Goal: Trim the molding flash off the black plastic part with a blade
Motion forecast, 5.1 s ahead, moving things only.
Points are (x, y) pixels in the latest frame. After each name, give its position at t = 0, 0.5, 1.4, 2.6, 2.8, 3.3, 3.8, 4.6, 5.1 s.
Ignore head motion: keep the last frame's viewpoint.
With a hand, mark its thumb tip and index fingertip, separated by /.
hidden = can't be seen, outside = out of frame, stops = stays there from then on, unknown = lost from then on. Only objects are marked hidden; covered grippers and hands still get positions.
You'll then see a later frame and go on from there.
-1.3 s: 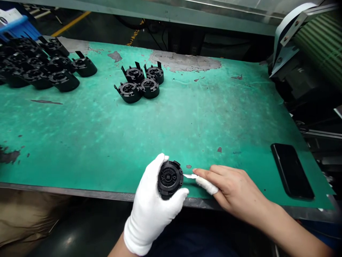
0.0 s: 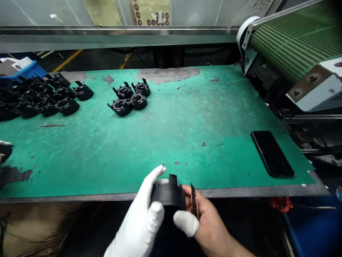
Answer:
round black plastic part: (169, 196) (165, 204) (166, 205) (159, 226) (160, 219) (163, 205) (163, 205) (162, 207) (163, 208)
small metal trimming blade: (193, 200) (182, 205) (177, 200) (189, 206) (189, 201) (178, 202) (178, 201) (179, 201) (178, 198)
left hand: (158, 204)/(157, 175) (164, 203)/(162, 192) (164, 211)/(163, 196) (152, 202)/(156, 185) (172, 217)/(153, 188) (172, 207)/(156, 190) (171, 209)/(157, 191) (170, 213)/(158, 199) (172, 213)/(157, 202)
right hand: (172, 221)/(169, 193) (190, 207)/(185, 223) (181, 198)/(180, 221) (171, 221)/(165, 216) (175, 209)/(180, 220) (182, 208)/(186, 227) (182, 206)/(171, 203) (185, 199)/(176, 218) (184, 197)/(179, 217)

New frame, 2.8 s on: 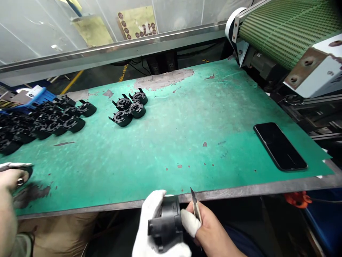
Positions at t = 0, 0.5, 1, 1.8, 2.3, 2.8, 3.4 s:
round black plastic part: (167, 224) (170, 209) (171, 210) (170, 212) (171, 213) (172, 211) (172, 215)
small metal trimming blade: (196, 204) (185, 206) (184, 204) (186, 204) (185, 201) (184, 201) (181, 205)
left hand: (179, 222)/(158, 194) (180, 211)/(162, 195) (179, 212)/(163, 196) (179, 216)/(165, 204) (181, 216)/(164, 207) (183, 213)/(166, 207) (179, 213)/(169, 214)
right hand: (182, 214)/(188, 224) (189, 212)/(195, 231) (189, 210)/(178, 207) (191, 203)/(185, 222) (190, 200)/(187, 221) (189, 204)/(186, 218) (186, 208)/(187, 225)

